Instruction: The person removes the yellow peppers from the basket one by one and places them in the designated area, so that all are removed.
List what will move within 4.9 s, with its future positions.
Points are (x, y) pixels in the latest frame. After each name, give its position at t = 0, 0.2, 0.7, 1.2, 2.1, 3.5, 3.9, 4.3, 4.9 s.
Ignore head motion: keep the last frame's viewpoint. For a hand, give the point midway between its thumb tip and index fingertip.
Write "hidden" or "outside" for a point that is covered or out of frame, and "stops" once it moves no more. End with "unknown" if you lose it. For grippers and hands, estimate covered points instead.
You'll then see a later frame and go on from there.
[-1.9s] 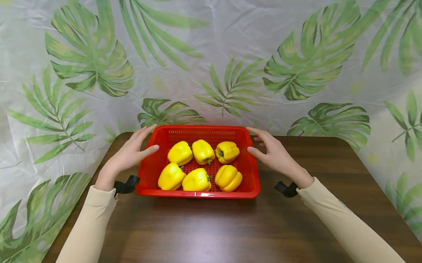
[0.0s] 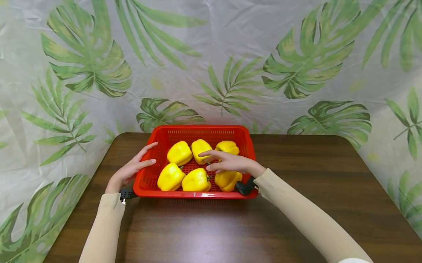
yellow bell pepper: (196, 180) (196, 180) (196, 180) (194, 180) (202, 164) (232, 152) (242, 148) (252, 148) (266, 146)
right hand: (207, 161) (207, 164) (204, 172) (199, 175) (208, 155) (235, 141) (247, 137) (258, 136) (270, 136)

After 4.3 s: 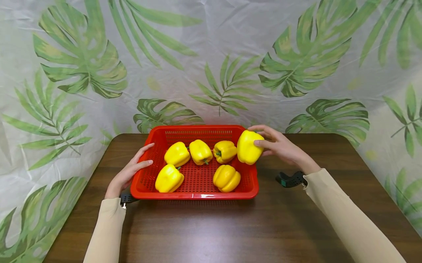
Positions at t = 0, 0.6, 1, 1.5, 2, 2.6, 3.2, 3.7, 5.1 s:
yellow bell pepper: (250, 148) (264, 145) (269, 147) (273, 147) (273, 151) stops
right hand: (255, 136) (268, 135) (274, 137) (278, 138) (278, 142) (276, 144) (277, 144) (279, 143) (266, 136)

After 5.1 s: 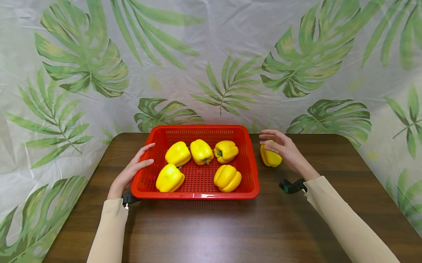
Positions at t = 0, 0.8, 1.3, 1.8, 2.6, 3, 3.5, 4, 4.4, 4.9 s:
yellow bell pepper: (228, 178) (228, 178) (228, 178) (228, 178) (226, 179) (224, 179) (225, 179) (223, 180) (222, 176) (222, 166)
right hand: (267, 136) (244, 146) (234, 158) (227, 167) (226, 174) (226, 170) (224, 172) (222, 177) (222, 173) (223, 161)

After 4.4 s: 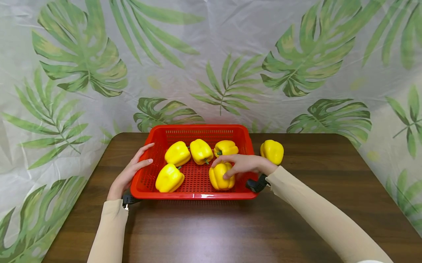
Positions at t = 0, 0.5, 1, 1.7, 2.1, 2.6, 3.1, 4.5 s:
yellow bell pepper: (222, 176) (222, 166) (225, 159) (235, 151) (244, 148) (257, 147) (269, 147) (295, 149)
right hand: (222, 173) (223, 161) (228, 153) (240, 144) (249, 140) (263, 139) (275, 140) (302, 142)

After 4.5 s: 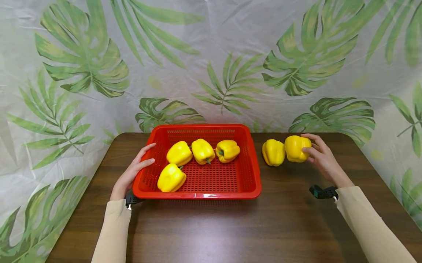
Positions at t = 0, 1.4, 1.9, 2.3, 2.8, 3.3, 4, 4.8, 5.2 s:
right hand: (304, 141) (302, 145) (304, 143) (310, 138) (295, 132) (268, 129) (237, 128) (227, 137) (226, 141)

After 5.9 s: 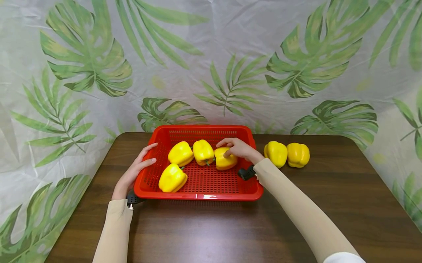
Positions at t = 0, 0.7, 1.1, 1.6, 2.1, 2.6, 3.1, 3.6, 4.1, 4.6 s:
yellow bell pepper: (226, 159) (224, 163) (223, 162) (222, 158) (225, 154) (228, 148) (239, 144) (254, 140) (268, 142) (276, 144)
right hand: (225, 151) (222, 157) (221, 156) (222, 151) (226, 147) (231, 140) (243, 134) (260, 131) (275, 133) (283, 135)

